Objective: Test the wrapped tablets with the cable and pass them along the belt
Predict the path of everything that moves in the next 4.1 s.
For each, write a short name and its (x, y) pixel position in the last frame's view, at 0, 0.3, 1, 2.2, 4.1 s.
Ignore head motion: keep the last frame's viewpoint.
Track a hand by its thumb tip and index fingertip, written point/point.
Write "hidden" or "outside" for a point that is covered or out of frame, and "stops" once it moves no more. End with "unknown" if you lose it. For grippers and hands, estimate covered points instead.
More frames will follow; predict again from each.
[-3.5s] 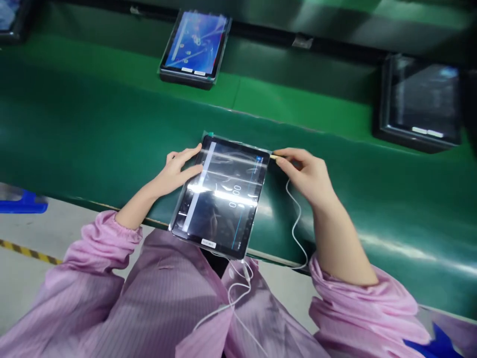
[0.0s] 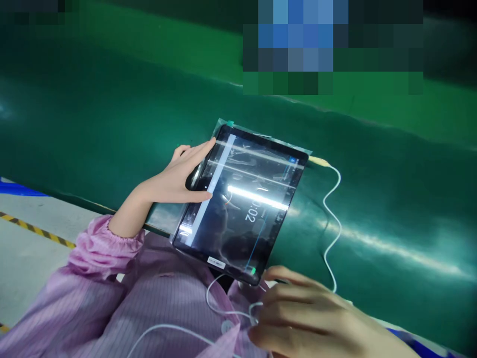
film-wrapped black tablet with one label: (240, 202) (234, 215) (227, 223) (227, 224) (302, 57)
white earphone cable with yellow plug: (328, 261) (331, 271) (326, 254) (321, 258) hidden
left hand: (214, 198)/(216, 139) (219, 191)/(218, 139) (197, 247)/(196, 190) (198, 247)/(178, 194) (262, 122)/(234, 89)
right hand: outside/(247, 352) outside/(313, 337) (302, 159)/(287, 152) (287, 144)/(279, 149) unknown

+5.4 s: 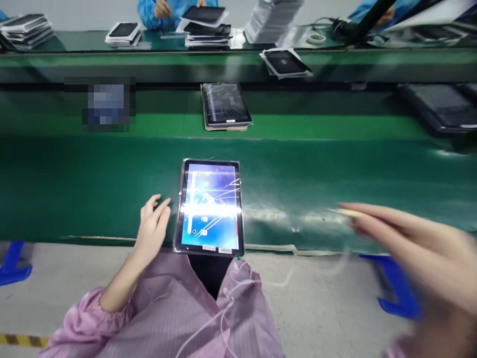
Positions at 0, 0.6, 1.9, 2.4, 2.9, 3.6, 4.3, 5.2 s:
white earphone cable with yellow plug: hidden (274, 238) (270, 241) (274, 246) (273, 246) (272, 244) (269, 243) (253, 234)
left hand: (170, 207)/(175, 201) (186, 184)/(184, 171) (206, 202)/(188, 172) (192, 207)/(195, 190) (203, 213)/(219, 203) (205, 229)/(216, 210) (200, 185)/(204, 173) (191, 195)/(190, 174)

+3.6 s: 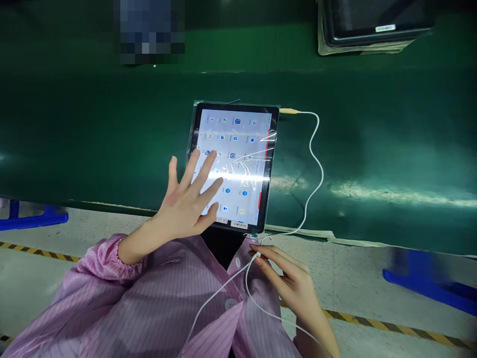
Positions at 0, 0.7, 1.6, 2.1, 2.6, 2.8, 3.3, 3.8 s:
white earphone cable with yellow plug: (300, 226) (298, 225) (281, 216) (270, 202) (280, 186) (285, 189) stops
left hand: (215, 203)/(231, 181) (211, 147)/(218, 129) (198, 160)/(198, 131) (204, 148)/(203, 119) (209, 156)/(206, 121) (206, 151)/(207, 120) unknown
right hand: (258, 258)/(247, 250) (256, 262)/(243, 249) (262, 262)/(251, 255) (269, 281)/(247, 271) (244, 228)/(234, 227) (234, 198)/(226, 199) (238, 200)/(229, 201) (237, 200)/(229, 202)

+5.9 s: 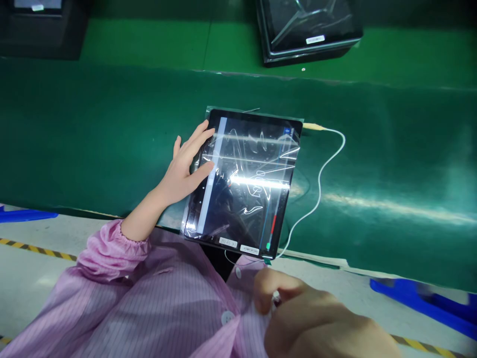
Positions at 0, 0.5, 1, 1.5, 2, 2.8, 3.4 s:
film-wrapped black tablet with two labels: (243, 183) (243, 182) (244, 182) (239, 187) (237, 197) (240, 194) (234, 196)
white earphone cable with yellow plug: hidden hidden hidden (294, 226) (292, 224) (305, 198) (284, 220)
left hand: (219, 167)/(218, 131) (222, 177)/(221, 133) (220, 185)/(223, 139) (219, 172)/(218, 133) (204, 219)/(203, 177) (218, 247)/(205, 191) (209, 239)/(191, 192)

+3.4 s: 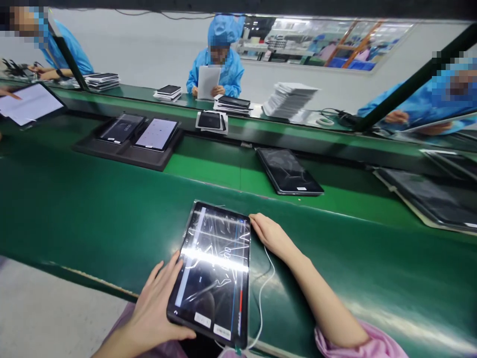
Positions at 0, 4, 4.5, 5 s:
film-wrapped black tablet with two labels: (214, 271) (323, 280) stops
white earphone cable with yellow plug: (261, 308) (247, 282) (248, 295) (248, 272)
right hand: (251, 221)/(245, 221) (220, 211)/(221, 206) (207, 230)/(214, 227) (197, 179)/(194, 179)

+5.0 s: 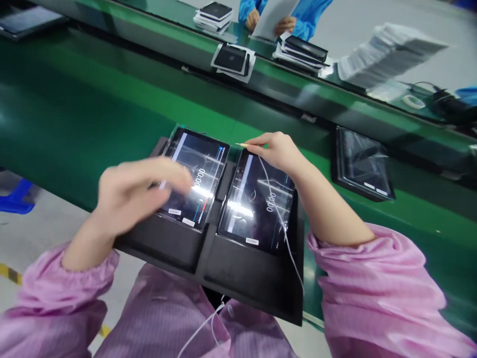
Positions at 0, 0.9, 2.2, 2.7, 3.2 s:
white earphone cable with yellow plug: (291, 251) (307, 271) (317, 264) (342, 298) hidden
left hand: (170, 191)/(181, 193) (231, 173)/(234, 166) (231, 175)/(239, 169) (257, 185)/(267, 181) (259, 231)/(280, 214)
right hand: (247, 148)/(241, 148) (299, 168)/(300, 169) (307, 176)/(300, 175) (331, 184)/(328, 181) unknown

